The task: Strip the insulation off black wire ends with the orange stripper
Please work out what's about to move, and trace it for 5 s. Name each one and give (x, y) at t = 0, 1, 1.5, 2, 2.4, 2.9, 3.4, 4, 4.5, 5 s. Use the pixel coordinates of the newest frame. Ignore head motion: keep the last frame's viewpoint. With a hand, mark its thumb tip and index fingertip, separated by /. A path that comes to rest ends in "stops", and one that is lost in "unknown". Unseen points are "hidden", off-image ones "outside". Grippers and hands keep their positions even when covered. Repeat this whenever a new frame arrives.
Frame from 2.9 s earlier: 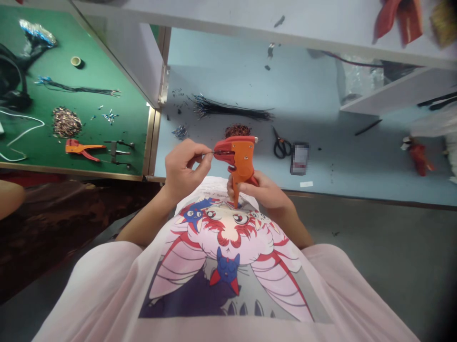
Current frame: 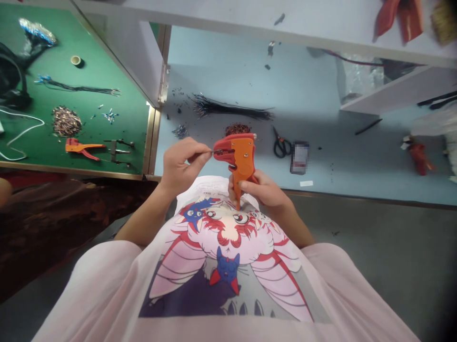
orange wire stripper: (241, 159) (243, 159) (219, 158) (217, 158) (217, 158) (217, 158) (211, 163) (239, 144) (236, 155) (237, 159)
thin black wire: (198, 155) (196, 151) (196, 161) (191, 160) (201, 159) (168, 148) (184, 149) (184, 148) (210, 157) (211, 161)
left hand: (210, 154)/(211, 157) (207, 153)/(209, 154) (203, 156)/(206, 157) (201, 160)/(206, 159) (214, 162)/(219, 161) (175, 148)/(175, 147) (190, 148)/(190, 147) (191, 147)/(191, 146) (223, 156)/(220, 159) (228, 162)/(227, 160)
right hand: (239, 184)/(231, 187) (242, 183)/(232, 183) (222, 168)/(224, 161) (220, 156)/(218, 151) (228, 156)/(225, 158) (270, 131)/(268, 133) (220, 172)/(218, 158) (239, 156)/(232, 153) (240, 159)/(223, 170) (243, 159)/(225, 170)

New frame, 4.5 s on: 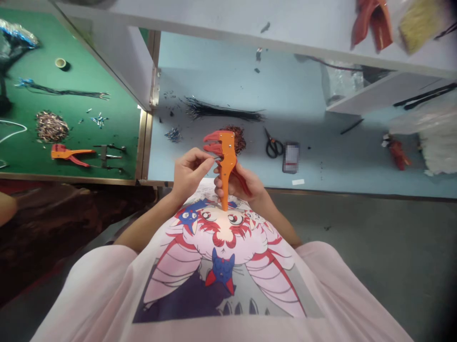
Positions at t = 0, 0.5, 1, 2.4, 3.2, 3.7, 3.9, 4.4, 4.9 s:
orange wire stripper: (228, 160) (229, 164) (230, 164) (246, 135) (284, 145) (271, 158) (267, 159) (258, 135) (228, 143)
thin black wire: (203, 161) (204, 165) (206, 166) (217, 144) (220, 164) (212, 177) (195, 176) (200, 167) (192, 158)
left hand: (215, 160)/(213, 163) (220, 165)/(220, 164) (222, 166)/(223, 165) (225, 145)/(225, 145) (231, 165)/(235, 164) (222, 176)/(225, 174) (221, 177)/(222, 175) (206, 167)/(208, 170) (201, 158)/(203, 156)
right hand: (233, 162)/(216, 173) (235, 162)/(218, 174) (236, 163)/(223, 178) (238, 145)/(233, 152) (247, 167)/(247, 157) (238, 165)/(240, 165) (236, 165)/(240, 163) (240, 154)/(244, 151) (222, 167)/(227, 157)

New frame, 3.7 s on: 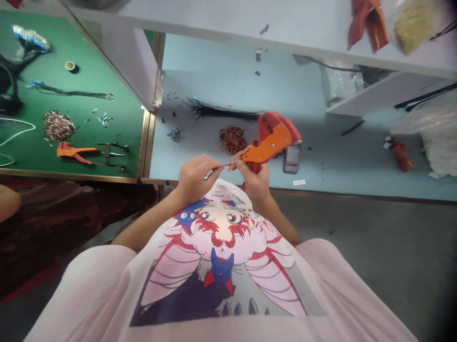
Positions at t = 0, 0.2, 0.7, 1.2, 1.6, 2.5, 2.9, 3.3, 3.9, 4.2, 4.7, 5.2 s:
orange wire stripper: (267, 144) (265, 147) (271, 132) (234, 143) (239, 147) (239, 157) (237, 156) stops
thin black wire: (212, 171) (195, 171) (201, 163) (193, 154) (195, 154) (194, 153) (197, 153) (197, 154) stops
left hand: (222, 170)/(225, 169) (221, 172)/(222, 171) (207, 163)/(208, 166) (201, 154)/(203, 152) (203, 154)/(206, 149) (203, 151)/(206, 151) stops
right hand: (237, 160)/(239, 160) (236, 159)/(240, 158) (239, 149)/(243, 147) (222, 163)/(227, 154) (226, 168)/(226, 158) (240, 182)/(226, 172) (238, 181)/(226, 174) (237, 183)/(227, 178) stops

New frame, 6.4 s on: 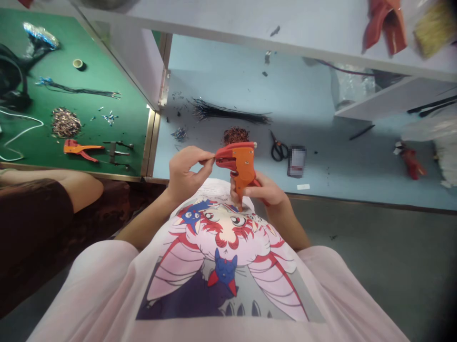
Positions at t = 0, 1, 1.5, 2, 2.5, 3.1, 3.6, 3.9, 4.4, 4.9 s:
thin black wire: (201, 162) (193, 151) (196, 153) (197, 157) (197, 158) stops
left hand: (213, 160)/(216, 162) (202, 150)/(205, 149) (205, 152)/(206, 152) (208, 156)/(209, 156) (209, 158)/(211, 158) (209, 157)/(211, 157) (209, 157)/(212, 158) (210, 157)/(213, 160) stops
right hand: (244, 194)/(234, 189) (242, 187)/(234, 166) (241, 190)/(232, 175) (236, 190)/(225, 176) (237, 189)/(227, 183) (237, 190)/(228, 183) (236, 187)/(231, 186) (236, 187)/(234, 187) (241, 191)/(232, 185) (237, 186)/(237, 192)

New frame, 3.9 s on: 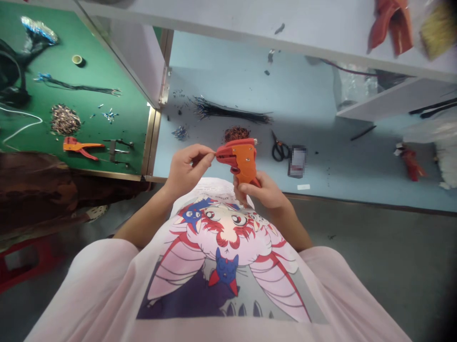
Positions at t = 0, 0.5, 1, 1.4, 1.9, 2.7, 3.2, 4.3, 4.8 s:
orange wire stripper: (243, 163) (245, 163) (244, 163) (242, 163) (242, 163) (240, 162) (223, 164) stops
thin black wire: (201, 157) (200, 160) (201, 160) (200, 160) (200, 165) (200, 162) (195, 155) (212, 165) (189, 156)
left hand: (213, 155)/(215, 159) (214, 158)/(216, 161) (213, 158)/(216, 161) (212, 157)/(215, 160) (211, 161)/(214, 162) (210, 158)/(211, 158) (201, 155)/(202, 157) (214, 161)/(215, 163) (198, 155)/(198, 156)
right hand: (239, 187)/(237, 187) (243, 191)/(234, 185) (240, 186)/(240, 191) (242, 188)/(235, 187) (245, 191)/(234, 186) (244, 181)/(235, 183) (228, 171)/(229, 161) (238, 156)/(236, 160) (256, 143)/(253, 139)

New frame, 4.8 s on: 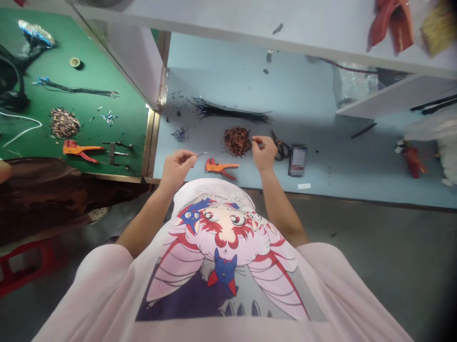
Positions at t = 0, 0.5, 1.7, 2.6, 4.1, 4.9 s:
orange wire stripper: (220, 168) (218, 168) (238, 163) (240, 164) stops
thin black wire: (188, 159) (193, 159) (198, 157) (200, 161) (198, 165) (197, 165)
left hand: (196, 158)/(197, 158) (201, 159)/(201, 158) (209, 156)/(209, 156) (209, 160)/(211, 160) (210, 162)/(215, 162) (209, 162)/(212, 165)
right hand: (255, 144)/(252, 140) (222, 178)/(223, 167) (243, 192)/(228, 176) (242, 191)/(231, 182) (244, 194)/(236, 187) (245, 197)/(235, 189)

